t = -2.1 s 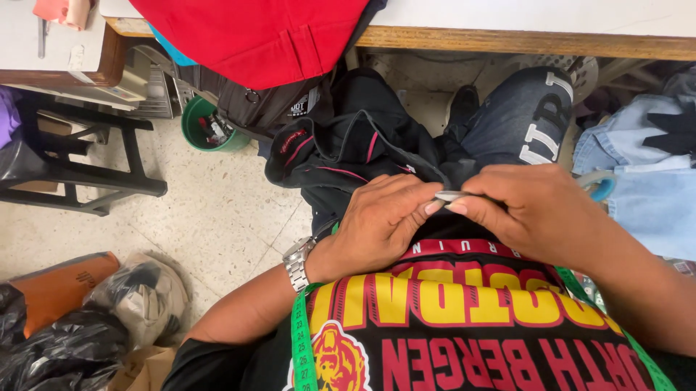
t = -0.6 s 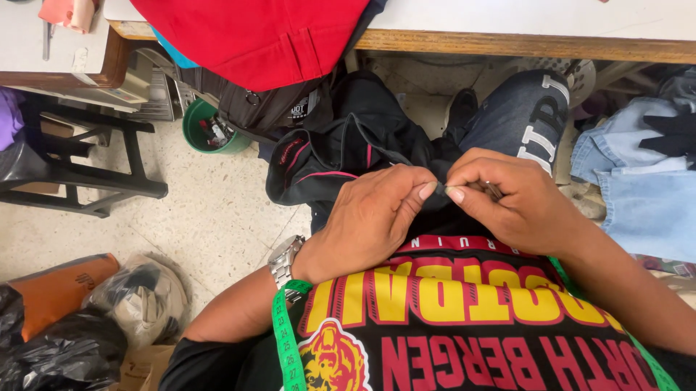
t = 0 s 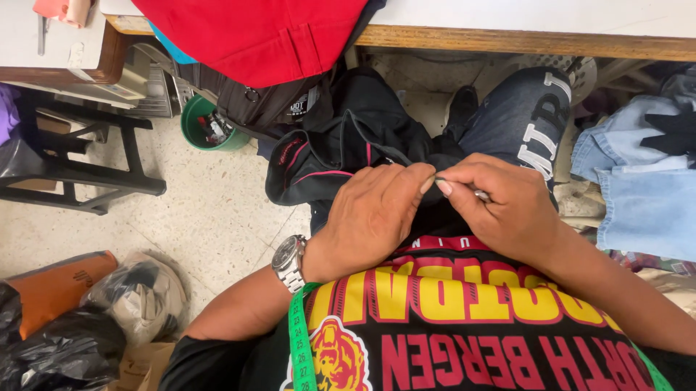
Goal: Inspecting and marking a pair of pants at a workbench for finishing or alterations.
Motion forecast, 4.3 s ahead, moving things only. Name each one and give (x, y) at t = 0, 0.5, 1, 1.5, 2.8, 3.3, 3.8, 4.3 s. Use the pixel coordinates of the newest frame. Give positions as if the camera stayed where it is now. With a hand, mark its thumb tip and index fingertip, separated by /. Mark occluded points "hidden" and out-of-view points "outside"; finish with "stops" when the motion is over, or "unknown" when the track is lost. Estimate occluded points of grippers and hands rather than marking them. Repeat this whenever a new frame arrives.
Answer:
scissors with blue and gray handles: (478, 194) (477, 190) (477, 188) (477, 187) (471, 182) stops

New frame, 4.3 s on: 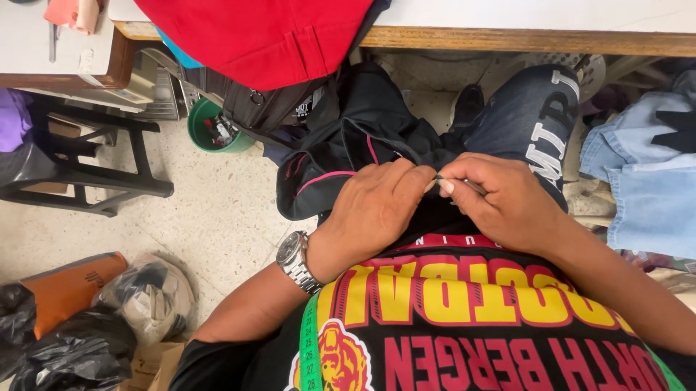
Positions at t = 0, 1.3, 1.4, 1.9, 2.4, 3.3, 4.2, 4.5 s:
dark gray pants with pink trim: (359, 148) (362, 148) (363, 147) (363, 146) (363, 145) (362, 144) (367, 141) (378, 131)
scissors with blue and gray handles: (474, 187) (464, 185) (462, 185) (463, 183) (467, 182) (469, 179) (480, 143) (428, 127)
left hand: (425, 188)/(431, 178) (421, 187)/(425, 173) (422, 188)/(425, 175) (425, 189)/(425, 174) (421, 185)/(423, 171) (413, 178)/(418, 161) (404, 178)/(415, 155) (397, 163)/(374, 189)
right hand: (448, 180)/(438, 184) (440, 180)/(434, 184) (439, 180)/(435, 185) (441, 177)/(437, 184) (442, 176)/(434, 178) (445, 171)/(434, 174) (435, 148)/(428, 143) (410, 160)/(387, 161)

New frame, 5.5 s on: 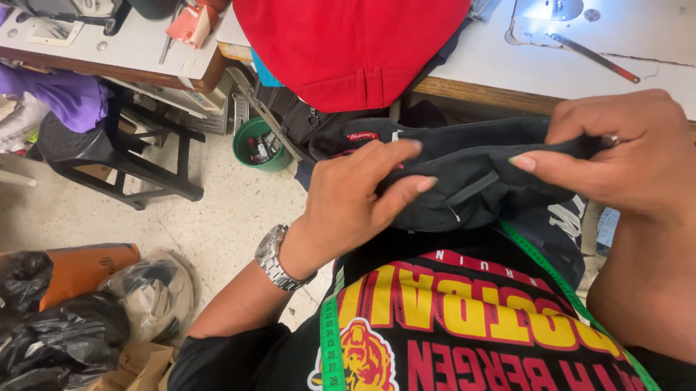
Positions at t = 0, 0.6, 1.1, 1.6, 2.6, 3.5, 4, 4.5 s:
dark gray pants with pink trim: (457, 168) (459, 175) (401, 163) (399, 161) (403, 174) (403, 176) (419, 181) (410, 177)
scissors with blue and gray handles: (610, 140) (602, 150) (527, 229) (509, 230) (519, 228) (523, 214) (583, 162) (554, 209)
left hand: (421, 175)/(413, 163) (425, 197)/(430, 184) (458, 215)/(415, 206) (448, 208)/(458, 212) (466, 236)/(447, 240) (455, 234)/(463, 247) (444, 234)/(458, 251) (458, 240)/(453, 249)
right hand: (514, 157)/(563, 167) (518, 157)/(558, 174) (448, 265)/(470, 266) (458, 216)/(453, 202) (466, 232)/(461, 219) (491, 197)/(481, 204) (534, 134)/(540, 130) (493, 226)/(471, 226)

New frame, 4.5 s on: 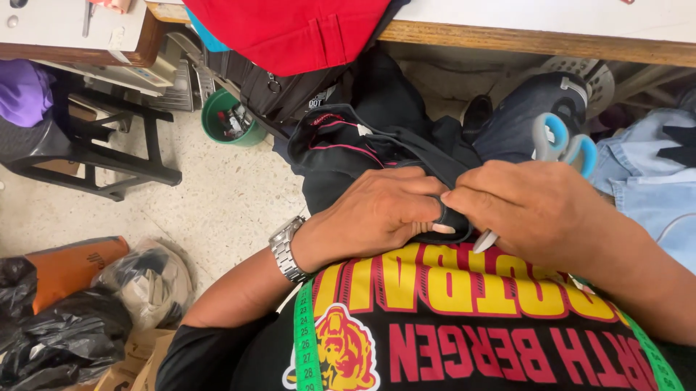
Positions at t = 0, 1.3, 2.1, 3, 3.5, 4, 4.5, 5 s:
dark gray pants with pink trim: (381, 147) (411, 140) (411, 143) (394, 141) stops
scissors with blue and gray handles: (544, 168) (564, 183) (579, 233) (526, 189) (551, 189) (537, 210) (558, 180) (597, 183)
left hand: (439, 213)/(434, 224) (466, 205)/(436, 207) (472, 208)/(440, 205) (454, 194)/(452, 188) (453, 201)/(444, 199) (434, 191)/(449, 202) (453, 215)/(455, 218) (451, 205)/(463, 204)
right hand: (476, 193)/(452, 196) (514, 190)/(487, 188) (518, 222)/(515, 217) (487, 196)/(499, 191) (466, 199)/(468, 188) (478, 202)/(473, 187) (485, 209)/(470, 207) (636, 115)/(638, 136)

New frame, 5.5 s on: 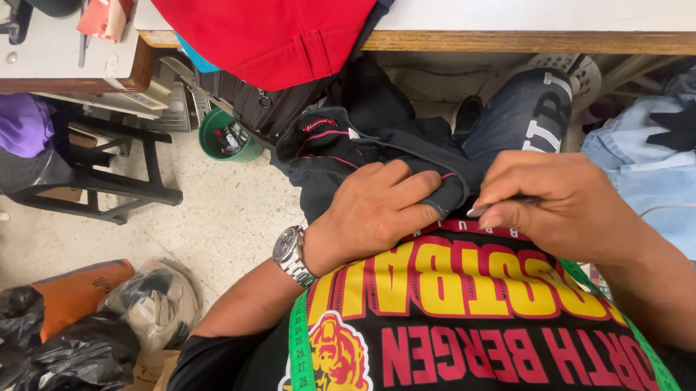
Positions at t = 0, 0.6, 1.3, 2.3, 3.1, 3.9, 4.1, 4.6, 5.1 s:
dark gray pants with pink trim: (375, 147) (378, 147) (375, 147) (378, 144) (375, 146) (377, 145) (376, 145) (417, 142) (422, 155)
scissors with blue and gray handles: (506, 204) (499, 211) (492, 212) (514, 193) (496, 205) (499, 212) (521, 195) (520, 182) (534, 117)
left hand: (435, 198)/(435, 205) (438, 207)/(421, 219) (437, 208)/(419, 221) (433, 202)/(433, 206) (435, 203)/(436, 215) (438, 207)/(439, 213) (435, 205)/(438, 210) (421, 164)/(426, 146) (377, 186)/(379, 134)
right hand: (480, 218)/(478, 212) (460, 228)/(459, 220) (457, 227)/(458, 220) (459, 207)/(463, 192) (464, 207)/(447, 199) (472, 207)/(451, 199) (486, 220)/(464, 217) (425, 239)/(436, 189) (464, 143)/(504, 123)

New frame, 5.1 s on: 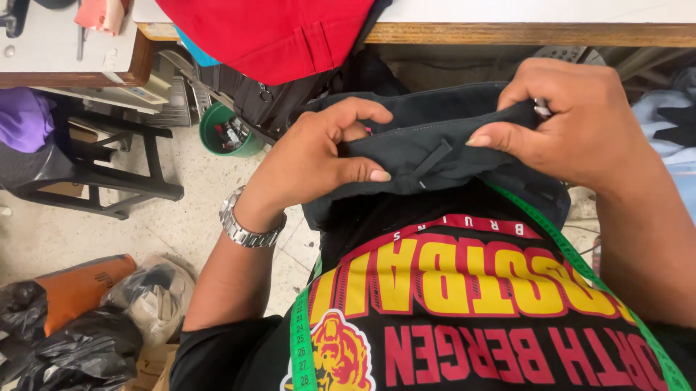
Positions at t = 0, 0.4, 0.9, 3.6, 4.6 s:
dark gray pants with pink trim: (430, 147) (439, 147) (404, 150) outside (444, 90)
scissors with blue and gray handles: (541, 108) (516, 55) hidden hidden hidden
left hand: (385, 177)/(387, 125) (415, 154)/(421, 139) (424, 127)/(412, 116) unknown
right hand: (470, 134)/(511, 114) (447, 93)/(486, 60) unknown

